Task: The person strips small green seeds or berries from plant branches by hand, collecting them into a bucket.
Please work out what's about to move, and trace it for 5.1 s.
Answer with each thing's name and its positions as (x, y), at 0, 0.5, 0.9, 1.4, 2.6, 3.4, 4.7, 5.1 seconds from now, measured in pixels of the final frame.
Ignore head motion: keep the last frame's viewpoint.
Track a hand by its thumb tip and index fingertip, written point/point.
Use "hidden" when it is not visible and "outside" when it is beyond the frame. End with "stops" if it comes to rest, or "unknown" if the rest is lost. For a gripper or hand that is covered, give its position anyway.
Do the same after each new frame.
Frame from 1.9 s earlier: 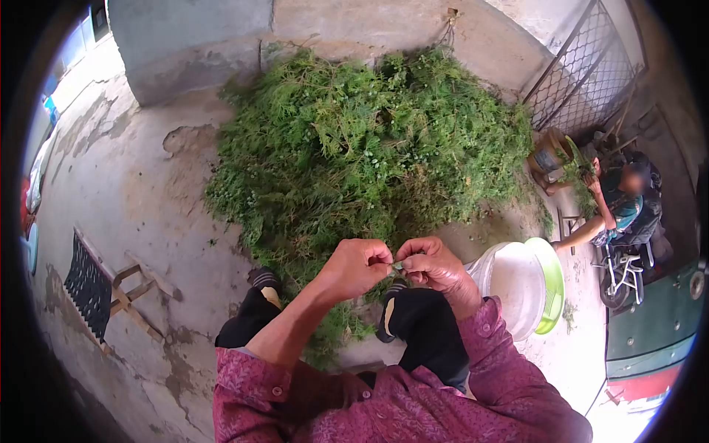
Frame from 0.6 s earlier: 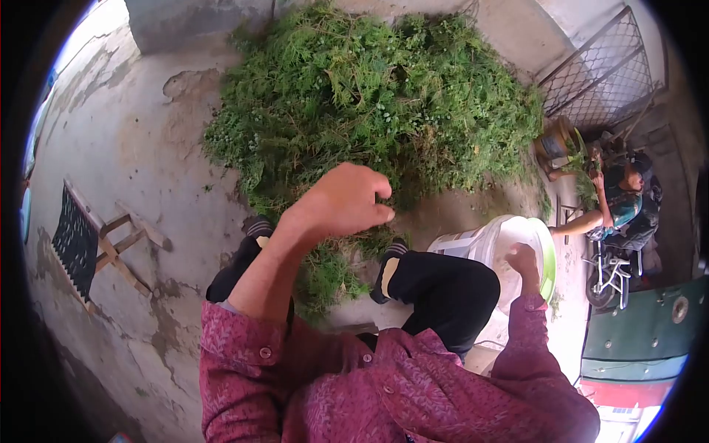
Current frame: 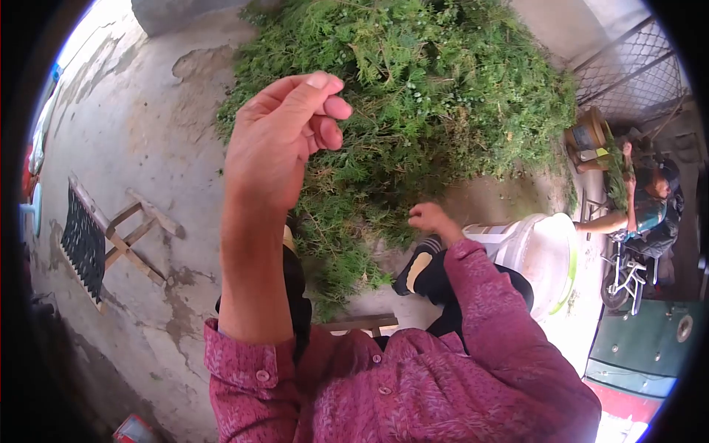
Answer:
thin twig with green berries: hidden hidden hidden (364, 225) (452, 172) (439, 164) (451, 195) (441, 197)
left hand: (324, 78)/(341, 87) (317, 76)/(339, 84) (330, 80)/(350, 93) (326, 85)/(347, 97) (451, 197)/(432, 176) (436, 178)/(437, 152) (441, 204)/(448, 182) (434, 201)/(436, 186)
right hand: (410, 223)/(410, 214) (372, 216)/(376, 210) (394, 227)/(391, 229) (366, 227)/(368, 222) (490, 213)/(452, 184) (481, 210)/(455, 213) (495, 179)/(486, 171) (451, 186)/(448, 184)

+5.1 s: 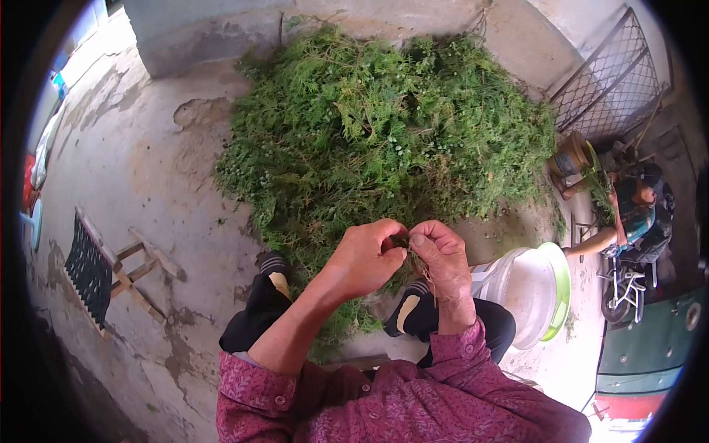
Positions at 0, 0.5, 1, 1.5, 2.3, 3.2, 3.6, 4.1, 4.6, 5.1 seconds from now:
thin twig with green berries: (408, 246) (404, 239) (417, 245) (412, 246) (405, 250) (426, 249) hidden hidden hidden hidden
left hand: (400, 250)/(403, 237) (397, 239)/(407, 235) (411, 240)/(415, 242) (411, 256)/(398, 258) (409, 259)/(410, 274) (420, 257)/(424, 263) (402, 314)/(405, 292) (350, 268)/(351, 260) (345, 263)/(349, 255) (382, 257)/(379, 238)
right hand: (415, 236)/(414, 235) (455, 229)/(446, 237) (432, 229)/(428, 237) (418, 235)/(417, 245) (420, 238)/(418, 249) (499, 258)/(491, 251) (508, 278)/(516, 263) (399, 271)/(403, 266) (390, 274)/(392, 268) (402, 252)/(396, 248)

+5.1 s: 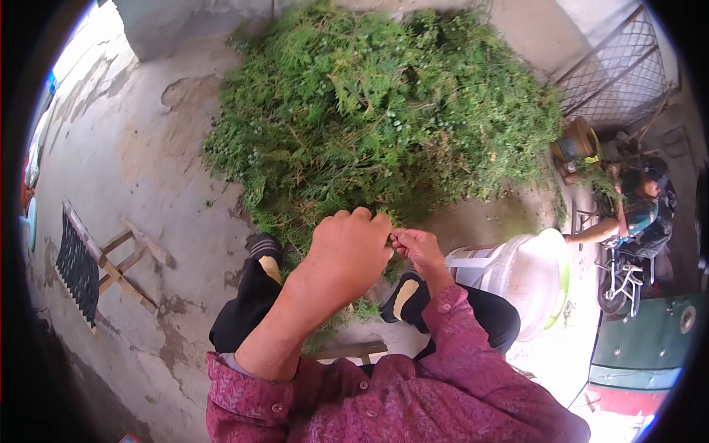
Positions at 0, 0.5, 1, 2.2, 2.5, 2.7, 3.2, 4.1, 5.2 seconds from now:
leafy cypress sprig with berry cluster: (390, 233) (396, 160) (414, 160) (431, 195) (418, 187) (417, 186) (400, 206) (425, 204) (412, 207)
left hand: (378, 248)/(374, 226) (411, 196)/(391, 176) (405, 192)/(404, 190) (424, 220)/(423, 222) (416, 211)/(413, 209) (414, 211)/(414, 202) (405, 222)/(405, 220) (424, 227)/(427, 221) (407, 225)/(405, 234)
right hand: (400, 236)/(393, 232) (406, 227)/(406, 208) (431, 237)/(434, 212) (456, 191)/(459, 185) (459, 200)/(446, 195) (426, 212)/(417, 214) (417, 204)/(421, 200) (442, 194)/(428, 189) (435, 186)/(424, 188)

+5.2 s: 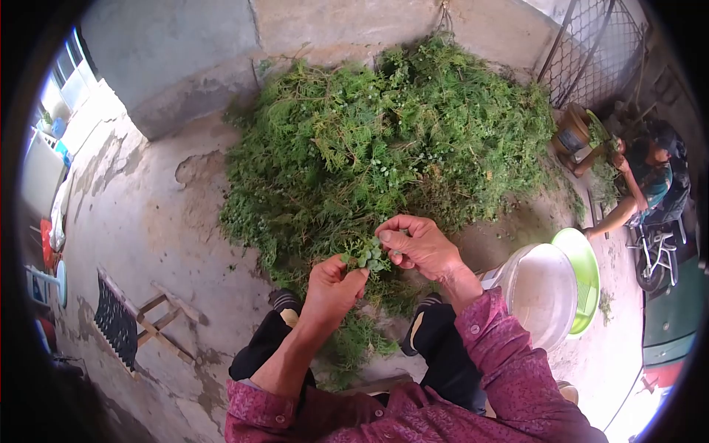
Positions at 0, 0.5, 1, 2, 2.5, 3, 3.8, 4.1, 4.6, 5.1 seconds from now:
leafy cypress sprig with berry cluster: (368, 254) (381, 260) (367, 252) (368, 257) (367, 256) (371, 262) (368, 263) (370, 264) (376, 274) (364, 278)
handful of green berries: hidden hidden (393, 244) (397, 266) (414, 251) (404, 258) (398, 259) (392, 262) (419, 259) (387, 269)
left hand: (366, 270)/(364, 277) (376, 276)/(373, 280) (371, 267)/(369, 270) (370, 268)/(372, 274) (367, 267)/(371, 272) (376, 272)/(378, 281) (379, 269)/(370, 286) (379, 271)/(374, 285) (383, 283)/(380, 296) (376, 283)/(370, 303)
right hand: (384, 232)/(380, 234) (403, 210)/(398, 208) (370, 262)/(369, 240) (382, 252)/(375, 246) (415, 227)/(405, 234) (388, 267)/(382, 258) (381, 269)/(377, 262) (380, 265)/(381, 259) (411, 242)/(407, 247) (371, 280)/(366, 269)

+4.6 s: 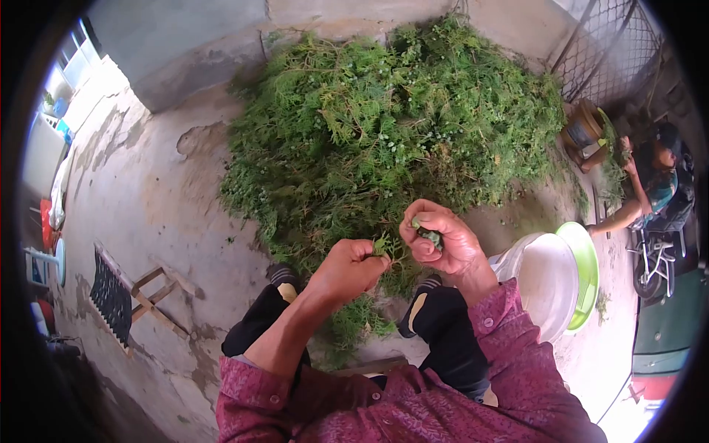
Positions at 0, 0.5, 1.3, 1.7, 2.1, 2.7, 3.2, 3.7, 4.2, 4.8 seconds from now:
leafy cypress sprig with berry cluster: (382, 248) (368, 253) hidden hidden hidden hidden hidden hidden hidden hidden
handful of green berries: (429, 235) (394, 244) (518, 246) hidden hidden hidden hidden hidden hidden hidden
small green cypress sprig: hidden hidden hidden hidden hidden (394, 278) (379, 271) (325, 287) (314, 263) (325, 262)
left hand: (388, 258)/(384, 273) (381, 258)/(373, 279) (360, 307)/(355, 294) (326, 255)/(314, 240) (312, 251)/(301, 237) (285, 250)/(277, 232) (290, 251)/(279, 245) (311, 272)/(310, 259) (282, 262)/(282, 262) (303, 277)/(305, 279)
right hand: (421, 216)/(417, 221) (376, 254)/(371, 242) (522, 223)/(516, 227) (519, 252)/(526, 252) (402, 244)/(409, 239) (397, 267)/(399, 268) (403, 254)/(400, 262) (326, 244)/(322, 260) (333, 272)/(323, 265) (323, 265)/(321, 261)

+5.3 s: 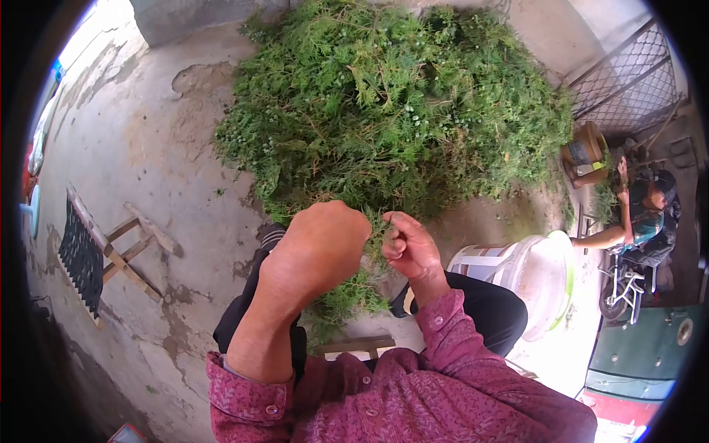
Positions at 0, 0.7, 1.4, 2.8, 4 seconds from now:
left hand: (344, 243)/(342, 243) (346, 228)/(339, 235) (337, 233)/(332, 229) (337, 237)/(334, 233) (392, 300)/(390, 291)
right hand: (393, 219)/(387, 216) (374, 252)/(364, 235) (363, 245)/(359, 243) (383, 241)/(385, 241) (377, 253)/(376, 250)

